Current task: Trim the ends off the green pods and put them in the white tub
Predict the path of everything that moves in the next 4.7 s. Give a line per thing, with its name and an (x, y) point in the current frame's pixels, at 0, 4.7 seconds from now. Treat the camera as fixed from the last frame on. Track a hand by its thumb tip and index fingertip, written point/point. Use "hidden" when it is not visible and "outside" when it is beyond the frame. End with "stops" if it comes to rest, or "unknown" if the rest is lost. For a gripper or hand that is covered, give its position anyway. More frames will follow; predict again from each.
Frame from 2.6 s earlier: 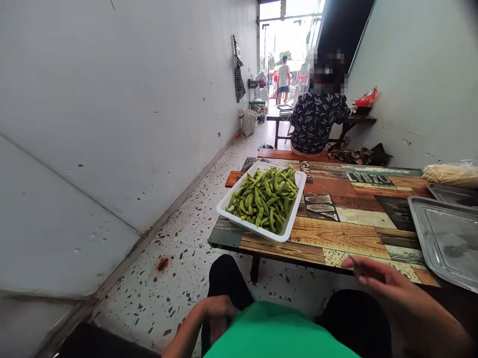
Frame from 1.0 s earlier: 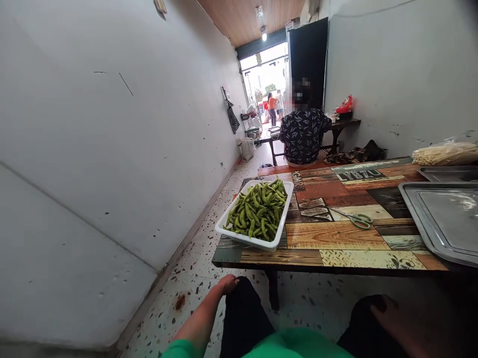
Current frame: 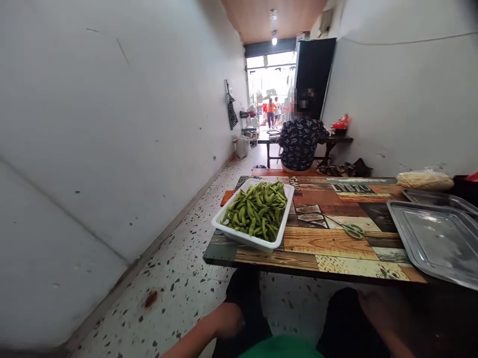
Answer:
white plastic tub: (255, 213) (323, 174)
heap of green pods: (256, 210) (324, 176)
left hand: (244, 324)/(237, 337) (310, 165)/(301, 154)

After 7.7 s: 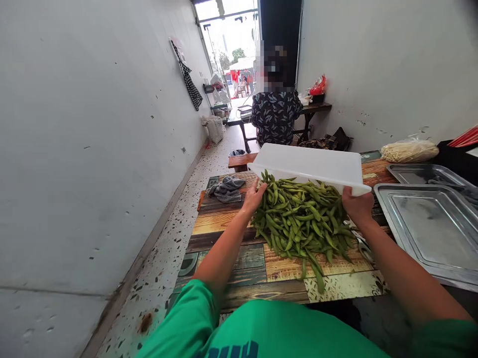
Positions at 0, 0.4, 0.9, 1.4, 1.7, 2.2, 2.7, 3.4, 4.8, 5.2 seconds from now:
white plastic tub: (310, 169) (319, 164) (328, 155) (374, 128) (361, 98) (203, 236) (198, 264) (216, 237) stops
scissors with pale green handles: (363, 248) (363, 248) (363, 248) (363, 248) (363, 248) (363, 248) (363, 248) (368, 246) (384, 260) (369, 261)
left hand: (265, 183)/(258, 179) (263, 182)/(263, 185) (265, 182)/(266, 184) (258, 187)/(261, 187) (244, 196)/(243, 190) (175, 273)/(168, 253) (163, 290)/(160, 257) (186, 262)/(182, 236) (307, 210)/(308, 206) (300, 249)/(298, 251)
right hand: (345, 189)/(347, 188) (353, 182)/(354, 185) (365, 175)/(368, 174) (388, 168)/(391, 163) (366, 169)/(362, 158) (222, 269)/(225, 257) (376, 262)/(368, 253) (381, 252)/(376, 250) (381, 255)/(387, 267) (363, 266)/(361, 258)

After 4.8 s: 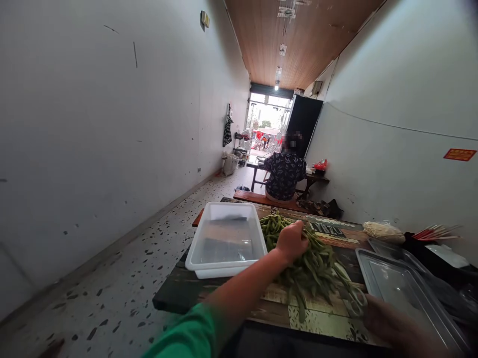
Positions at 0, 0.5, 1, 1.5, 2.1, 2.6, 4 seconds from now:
scissors with pale green handles: (355, 296) (343, 292) (293, 288) (302, 277) (306, 313) (296, 326) (298, 328)
single green pod: hidden hidden (275, 276) (281, 262) (276, 281) (283, 296) (283, 293)
left hand: (303, 237)/(304, 234) (292, 265)/(290, 268) (280, 270)/(277, 273) (287, 263)/(286, 267) (279, 282)/(274, 283) (288, 295)/(282, 296) (292, 300)/(282, 306)
right hand: (353, 291)/(357, 306) (338, 293)/(337, 292) (285, 294)/(288, 289) (296, 284)/(297, 280) (296, 309)/(291, 316) (286, 321)/(290, 347) (286, 326)/(288, 340)

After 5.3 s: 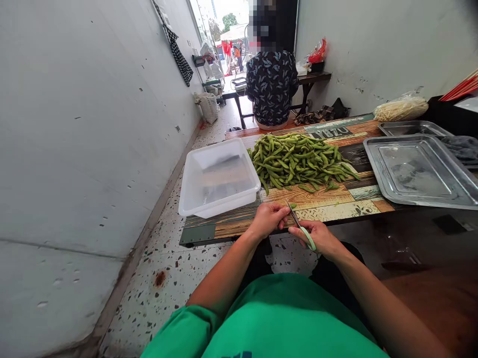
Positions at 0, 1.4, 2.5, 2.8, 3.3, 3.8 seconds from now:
scissors with pale green handles: (301, 228) (306, 229) (311, 224) (311, 228) (308, 225) (313, 224)
single green pod: (291, 206) (227, 170) stops
single green pod: hidden hidden (295, 204) (291, 202) (285, 203) (234, 165)
left hand: (291, 208)/(287, 220) (278, 199)/(279, 190) (297, 213)/(296, 210) (299, 204)/(286, 202) (288, 199)/(280, 198) (293, 179)/(289, 177)
right hand: (287, 228)/(292, 237) (296, 222)/(294, 234) (299, 221)/(302, 233) (302, 220)/(295, 232) (298, 219)/(298, 232) (306, 215)/(297, 229)

